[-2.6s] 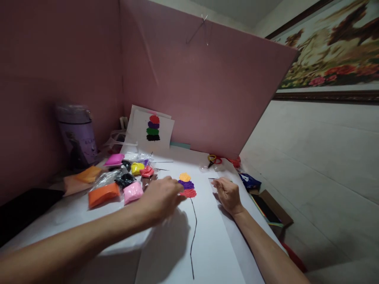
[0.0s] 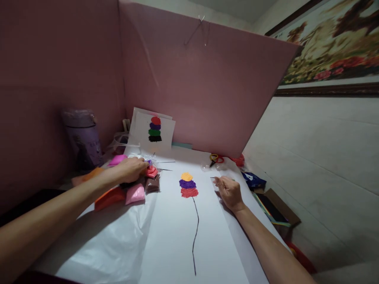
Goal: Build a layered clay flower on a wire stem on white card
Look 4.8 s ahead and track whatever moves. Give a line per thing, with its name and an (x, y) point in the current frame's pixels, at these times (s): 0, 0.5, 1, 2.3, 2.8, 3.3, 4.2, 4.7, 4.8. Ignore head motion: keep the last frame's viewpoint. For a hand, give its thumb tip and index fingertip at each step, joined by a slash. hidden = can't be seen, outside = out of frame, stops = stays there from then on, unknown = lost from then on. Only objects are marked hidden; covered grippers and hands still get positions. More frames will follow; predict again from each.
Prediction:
bag of yellow clay: hidden (134, 148) (169, 171) (116, 174) (106, 184) stops
bag of black clay: (128, 185) (128, 185) (128, 185) (128, 185) (128, 185) (126, 182) (195, 184) (191, 185) (190, 186)
left hand: (140, 170)/(144, 172) (139, 152)/(140, 149) (174, 171)/(170, 165) (124, 170)/(126, 173) unknown
right hand: (216, 179)/(214, 186) (215, 179)/(214, 186) (212, 183)/(211, 191) (210, 184)/(211, 193) (210, 184)/(211, 193) (211, 184)/(212, 193) (202, 182)/(200, 182) (198, 184)/(200, 186) (198, 184)/(199, 187)

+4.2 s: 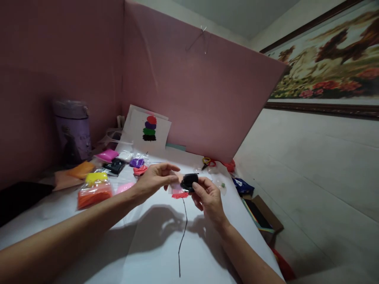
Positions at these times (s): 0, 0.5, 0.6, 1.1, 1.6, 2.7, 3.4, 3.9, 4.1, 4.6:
bag of black clay: (187, 182) (182, 184) (182, 185) (184, 188) (175, 186) (174, 190) (168, 193) (175, 190) (172, 191) (172, 193)
left hand: (181, 176)/(180, 172) (175, 182)/(174, 185) (174, 184)/(174, 184) (176, 188)/(173, 190) (181, 194)/(175, 200) (168, 197)/(165, 203) (173, 212)/(172, 220) (178, 186)/(178, 189) (176, 183)/(170, 190) (175, 182)/(170, 189)
right hand: (193, 182)/(192, 182) (190, 184)/(191, 187) (189, 184)/(190, 188) (189, 185)/(191, 188) (180, 203)/(180, 200) (189, 201)/(184, 205) (180, 207)/(171, 192) (183, 197)/(182, 186) (178, 200)/(178, 185) (179, 198)/(179, 187)

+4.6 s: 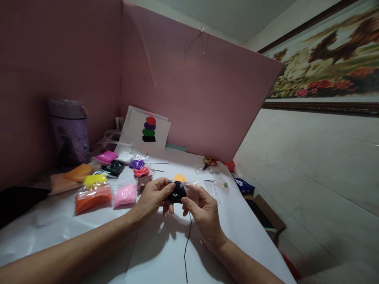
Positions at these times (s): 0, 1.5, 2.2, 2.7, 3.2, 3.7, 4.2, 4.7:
bag of black clay: (177, 192) (171, 200) (172, 200) (174, 200) (174, 202) (172, 190) stops
left hand: (179, 182)/(173, 189) (176, 179)/(173, 194) (177, 182)/(172, 194) (177, 180)/(171, 192) (179, 182)/(169, 196) (174, 180)/(171, 188) (178, 183)/(173, 191) (178, 184)/(174, 192)
right hand: (183, 198)/(183, 186) (177, 207)/(172, 191) (177, 207)/(173, 193) (175, 210)/(175, 201) (173, 218)/(171, 210) (178, 204)/(180, 192) (176, 206)/(177, 198) (176, 206)/(176, 194)

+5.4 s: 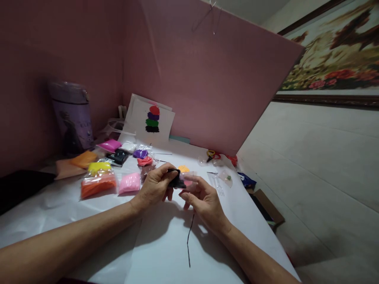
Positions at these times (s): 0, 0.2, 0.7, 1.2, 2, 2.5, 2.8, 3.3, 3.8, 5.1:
bag of black clay: (177, 179) (177, 181) (177, 181) (179, 189) (178, 187) (176, 181) (178, 186) (177, 179) (178, 183) (175, 177)
left hand: (177, 170)/(176, 177) (178, 174)/(177, 181) (181, 174)/(178, 180) (184, 178)/(181, 186) (183, 174)/(177, 184) (178, 171)/(174, 180) (180, 177)/(176, 187) (184, 175)/(179, 185) (181, 177)/(180, 188) (179, 171)/(175, 181)
right hand: (182, 195)/(183, 179) (180, 195)/(179, 182) (180, 192)/(184, 185) (176, 199)/(179, 201) (180, 195)/(180, 191) (179, 194)/(180, 187) (176, 199)/(179, 198) (182, 190)/(184, 183) (182, 197)/(182, 188) (186, 190)/(187, 181)

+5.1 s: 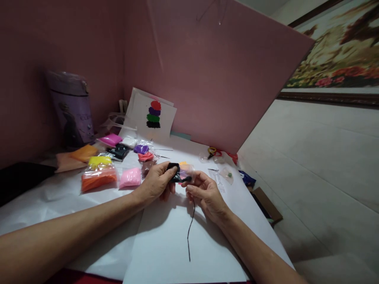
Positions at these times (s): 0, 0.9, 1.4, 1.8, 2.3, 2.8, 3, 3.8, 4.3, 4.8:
small piece of black clay: hidden hidden hidden hidden hidden (197, 178) (197, 182) (203, 178) (208, 176) (204, 175)
right hand: (187, 186)/(188, 177) (191, 180)/(188, 176) (188, 183)/(184, 188) (190, 180)/(183, 185) (193, 176)/(190, 184) (199, 172)/(196, 180) (195, 178)/(194, 177) (186, 187)/(184, 189) (203, 170)/(206, 176) (205, 168)/(203, 169)

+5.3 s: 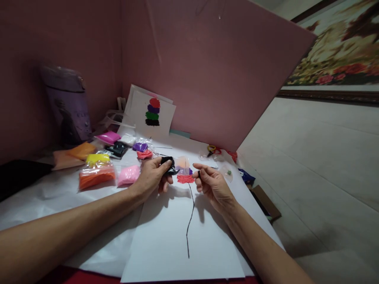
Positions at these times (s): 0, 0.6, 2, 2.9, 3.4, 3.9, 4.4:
small piece of black clay: (199, 173) (207, 169) (203, 171) (203, 171) (201, 170) (203, 172) (201, 176)
right hand: (199, 169)/(195, 166) (212, 161)/(206, 167) (206, 164)/(201, 164) (203, 166)/(198, 166) (202, 165)/(197, 168) (202, 167)/(200, 167) (194, 172)/(193, 174)

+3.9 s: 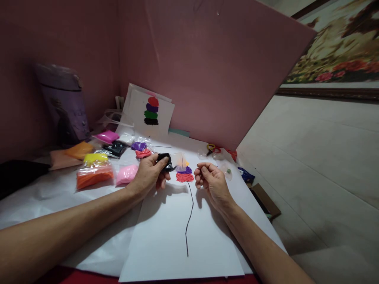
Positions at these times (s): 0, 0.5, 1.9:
bag of black clay: (168, 163) (173, 169) (174, 170)
left hand: (171, 157)/(167, 164) (178, 162)/(172, 170) (176, 165)/(173, 172)
right hand: (201, 165)/(199, 166) (193, 171)/(192, 173) (196, 168)/(195, 173)

